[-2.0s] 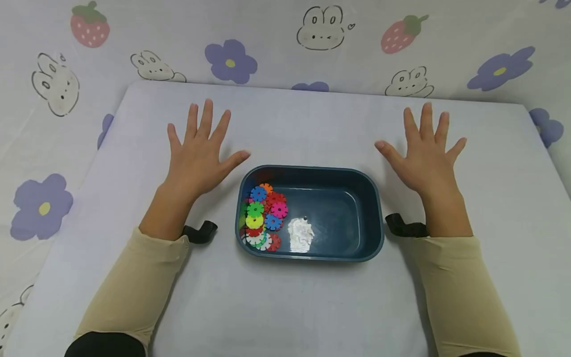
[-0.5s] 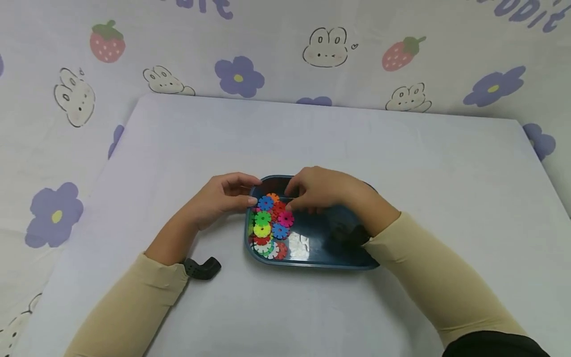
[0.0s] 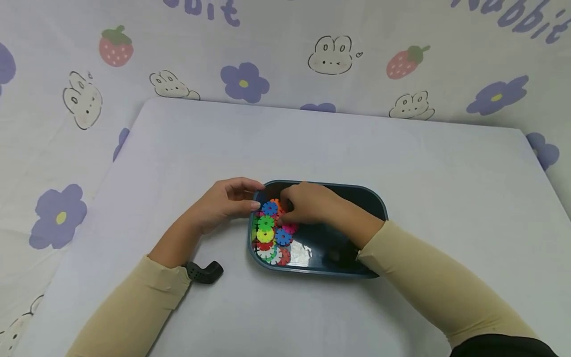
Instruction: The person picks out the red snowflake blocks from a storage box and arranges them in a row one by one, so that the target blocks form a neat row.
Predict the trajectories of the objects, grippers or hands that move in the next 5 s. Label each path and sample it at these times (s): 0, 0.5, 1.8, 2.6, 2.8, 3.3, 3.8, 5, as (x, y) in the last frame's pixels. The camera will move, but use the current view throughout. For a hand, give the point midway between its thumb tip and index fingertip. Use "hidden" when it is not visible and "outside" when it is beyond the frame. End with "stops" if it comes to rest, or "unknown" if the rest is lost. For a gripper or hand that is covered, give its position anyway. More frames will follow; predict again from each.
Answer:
red snowflake block: hidden (275, 221) (310, 178) (387, 142) (383, 149) (372, 157) stops
right hand: (286, 215) (280, 218) (313, 178) (381, 145) (377, 151) (368, 158) (368, 159) (299, 199)

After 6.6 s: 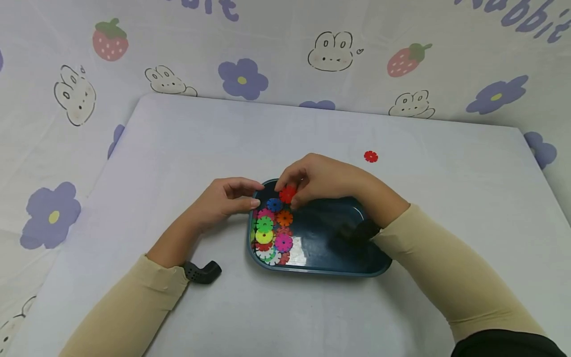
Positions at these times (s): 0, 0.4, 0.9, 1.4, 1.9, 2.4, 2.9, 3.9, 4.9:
red snowflake block: (288, 194) (319, 161) (382, 131) (393, 150) (387, 156) stops
right hand: (288, 197) (318, 165) (374, 136) (384, 152) (380, 155) (378, 157) (379, 158) (379, 147) (276, 211)

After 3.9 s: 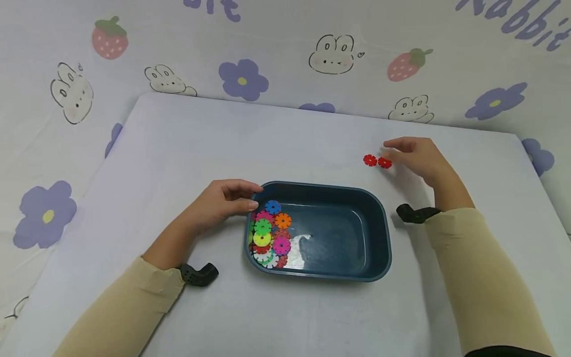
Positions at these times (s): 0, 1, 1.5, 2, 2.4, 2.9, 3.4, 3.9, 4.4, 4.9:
red snowflake block: (261, 249) (261, 249) (261, 249) (261, 243) (261, 234) (296, 180) (372, 138) (407, 145) (402, 161) (399, 163)
right hand: (378, 150) (275, 213) (270, 243) (268, 243) (269, 234) (294, 183) (363, 145) (396, 148) (392, 162) (391, 165)

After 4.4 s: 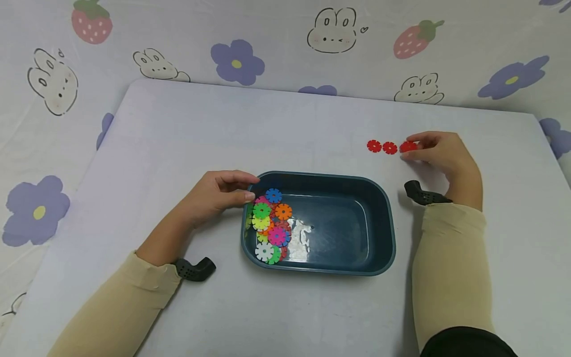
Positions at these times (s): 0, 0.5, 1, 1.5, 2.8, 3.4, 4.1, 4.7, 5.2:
red snowflake block: hidden hidden hidden hidden hidden hidden (256, 215) (272, 209) (278, 200)
right hand: (398, 149) (397, 152) (398, 151) (400, 145) (283, 215) (273, 208) (268, 211) (273, 210) (278, 201)

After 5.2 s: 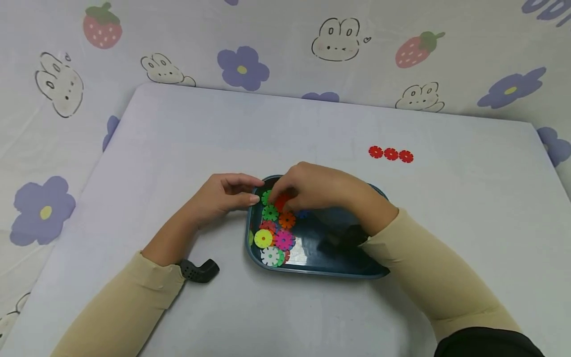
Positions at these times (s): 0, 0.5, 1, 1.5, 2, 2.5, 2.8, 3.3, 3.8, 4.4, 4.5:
red snowflake block: (284, 202) (312, 146) (371, 116) (364, 147) stops
right hand: (282, 204) (311, 152) (362, 124) (356, 149) (358, 150) (360, 147) (365, 136) (339, 127) (278, 206) (274, 226) (274, 226)

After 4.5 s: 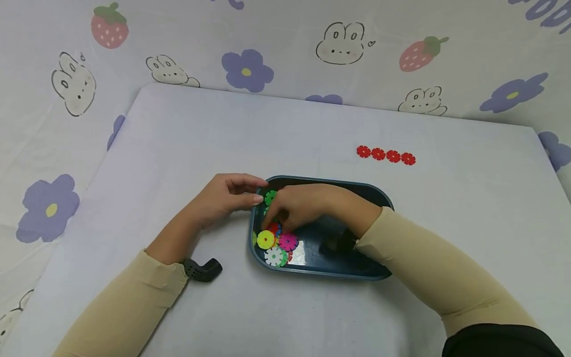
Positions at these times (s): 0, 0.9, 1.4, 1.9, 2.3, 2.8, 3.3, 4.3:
red snowflake block: (272, 228) (271, 225) (272, 217) (289, 193) (321, 169) (401, 140) (429, 154) (425, 160)
right hand: (278, 225) (277, 228) (277, 221) (287, 197) (319, 173) (390, 144) (416, 154) (413, 159)

